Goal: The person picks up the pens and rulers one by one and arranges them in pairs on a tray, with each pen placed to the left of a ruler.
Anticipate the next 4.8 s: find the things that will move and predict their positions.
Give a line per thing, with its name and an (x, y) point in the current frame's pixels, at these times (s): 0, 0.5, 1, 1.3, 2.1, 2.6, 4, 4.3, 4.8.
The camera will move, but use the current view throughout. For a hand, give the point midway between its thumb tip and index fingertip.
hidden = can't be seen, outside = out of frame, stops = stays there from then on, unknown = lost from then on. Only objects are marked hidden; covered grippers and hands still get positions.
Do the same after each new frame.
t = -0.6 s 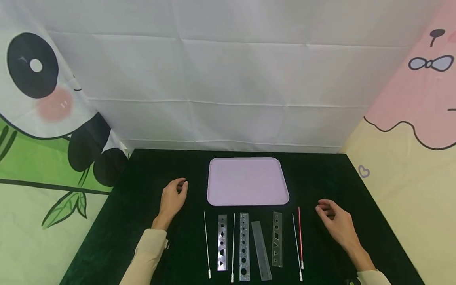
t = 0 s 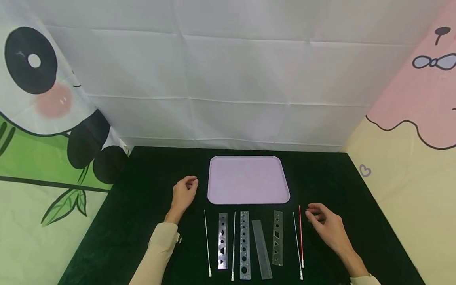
left hand: (191, 179) (197, 179) (203, 178) stops
right hand: (300, 209) (289, 211) (278, 214) (272, 215) (249, 219) (239, 221) (206, 236) (204, 240) (200, 241)

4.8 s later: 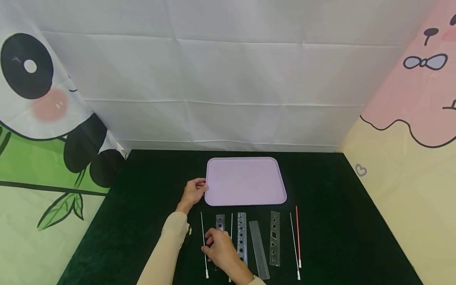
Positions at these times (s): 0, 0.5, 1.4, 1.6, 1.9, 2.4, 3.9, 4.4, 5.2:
thin black paintbrush: (204, 244) (204, 244) (208, 243) (209, 241) (213, 234) (218, 223) (220, 190) (220, 185) (222, 178)
right hand: (197, 243) (198, 240) (199, 239) (201, 236) (206, 229) (211, 218) (214, 187) (214, 182) (216, 175)

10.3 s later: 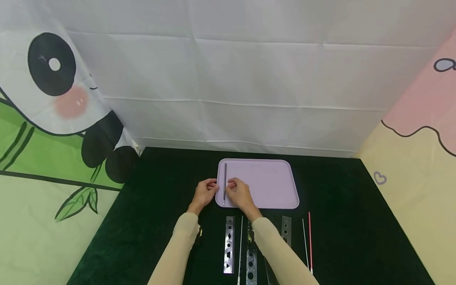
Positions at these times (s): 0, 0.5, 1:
right hand: (221, 185) (217, 189) (216, 196)

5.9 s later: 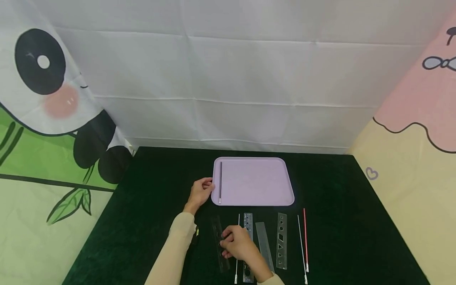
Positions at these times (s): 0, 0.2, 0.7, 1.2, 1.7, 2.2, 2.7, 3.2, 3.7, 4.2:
translucent purple stencil ruler: (220, 243) (220, 243) (227, 238) (231, 229) (235, 217) (239, 204) (240, 195) (239, 189) (238, 184) (233, 181)
right hand: (214, 240) (215, 241) (222, 236) (227, 227) (231, 216) (236, 203) (237, 195) (234, 188) (233, 182) (228, 180)

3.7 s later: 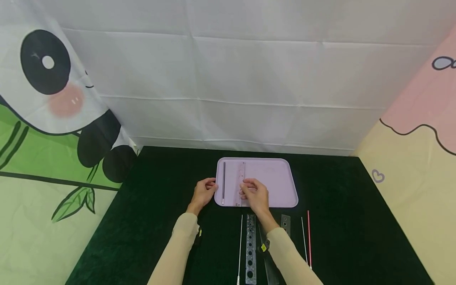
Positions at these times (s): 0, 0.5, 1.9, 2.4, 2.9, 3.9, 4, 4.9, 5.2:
translucent purple stencil ruler: (240, 184) (236, 182) (233, 182) stops

